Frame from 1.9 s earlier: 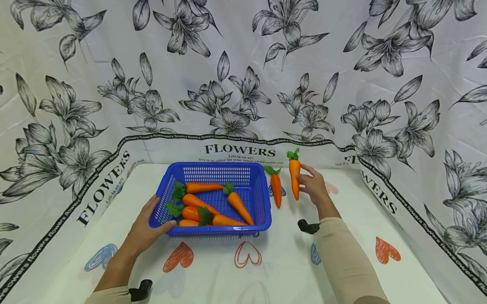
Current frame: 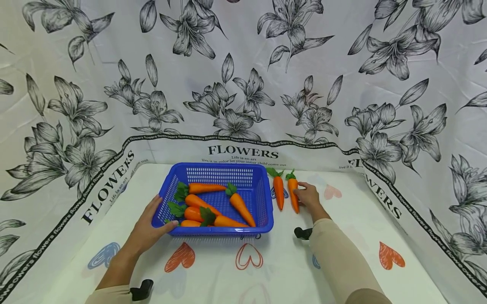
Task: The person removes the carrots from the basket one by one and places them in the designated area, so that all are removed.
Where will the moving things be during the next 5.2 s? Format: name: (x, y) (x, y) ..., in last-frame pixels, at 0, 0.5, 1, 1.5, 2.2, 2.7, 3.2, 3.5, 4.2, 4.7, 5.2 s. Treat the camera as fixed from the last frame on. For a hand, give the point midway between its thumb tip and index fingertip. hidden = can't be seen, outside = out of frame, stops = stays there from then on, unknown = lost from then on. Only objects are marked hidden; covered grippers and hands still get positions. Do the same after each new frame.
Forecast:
right hand: (292, 187) (295, 185) (303, 175) (309, 156) (297, 139) (282, 135) (268, 132) (261, 132) (251, 135) (245, 141) (240, 146)

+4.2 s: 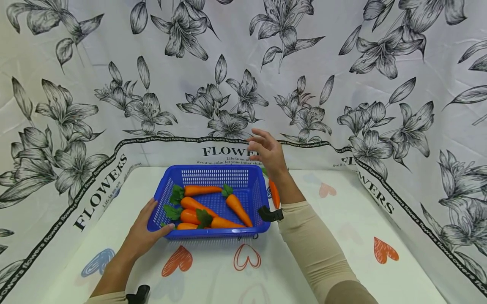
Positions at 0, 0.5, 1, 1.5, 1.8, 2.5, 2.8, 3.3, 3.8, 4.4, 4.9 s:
right hand: (246, 136) (239, 141) (235, 147) (231, 151) (230, 154) (227, 160) (223, 169) (220, 179) (219, 191) (222, 199) (221, 202)

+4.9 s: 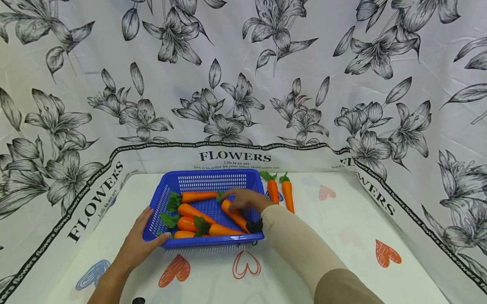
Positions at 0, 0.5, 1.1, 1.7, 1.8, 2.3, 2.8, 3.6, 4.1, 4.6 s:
orange toy carrot with green leaves: (234, 214) (227, 199) (232, 186) (242, 179) (244, 179) (260, 178) (273, 175) (290, 173) (299, 168) (306, 167)
right hand: (218, 207) (214, 184) (226, 174) (239, 165) (241, 164) (258, 160) (273, 157) (290, 156) (299, 153) (305, 153)

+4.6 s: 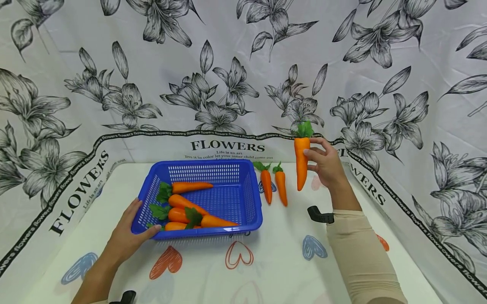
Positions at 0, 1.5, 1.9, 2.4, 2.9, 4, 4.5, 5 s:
orange toy carrot with green leaves: (302, 160) (302, 170) (300, 175) (298, 181) (297, 184) stops
right hand: (301, 145) (300, 158) (298, 163) (296, 169) (294, 174) (295, 177) (301, 171) (311, 159)

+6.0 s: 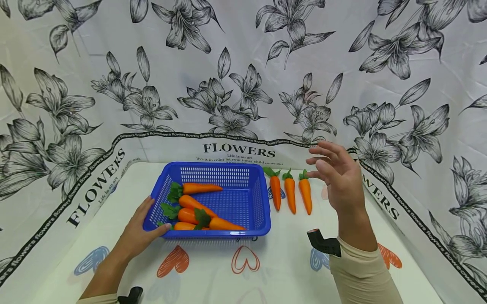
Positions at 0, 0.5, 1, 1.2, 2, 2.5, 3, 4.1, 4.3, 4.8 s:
right hand: (313, 153) (272, 146) (230, 150) (219, 155) (208, 167) (204, 179) (203, 203) (210, 223) (212, 226) (208, 217)

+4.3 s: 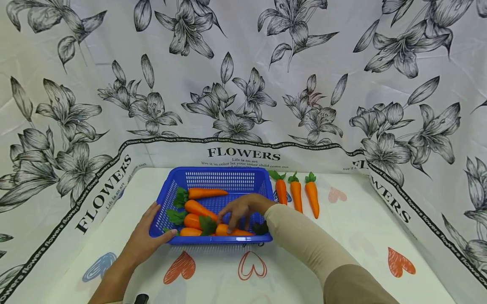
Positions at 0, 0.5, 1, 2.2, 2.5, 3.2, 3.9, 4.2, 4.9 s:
orange toy carrot with green leaves: (230, 231) (228, 225) (223, 206) (234, 182) (242, 180) (274, 175) (302, 171) (322, 166) (339, 165)
right hand: (218, 231) (214, 221) (210, 197) (230, 165) (240, 161) (272, 155) (301, 151) (322, 149) (341, 150)

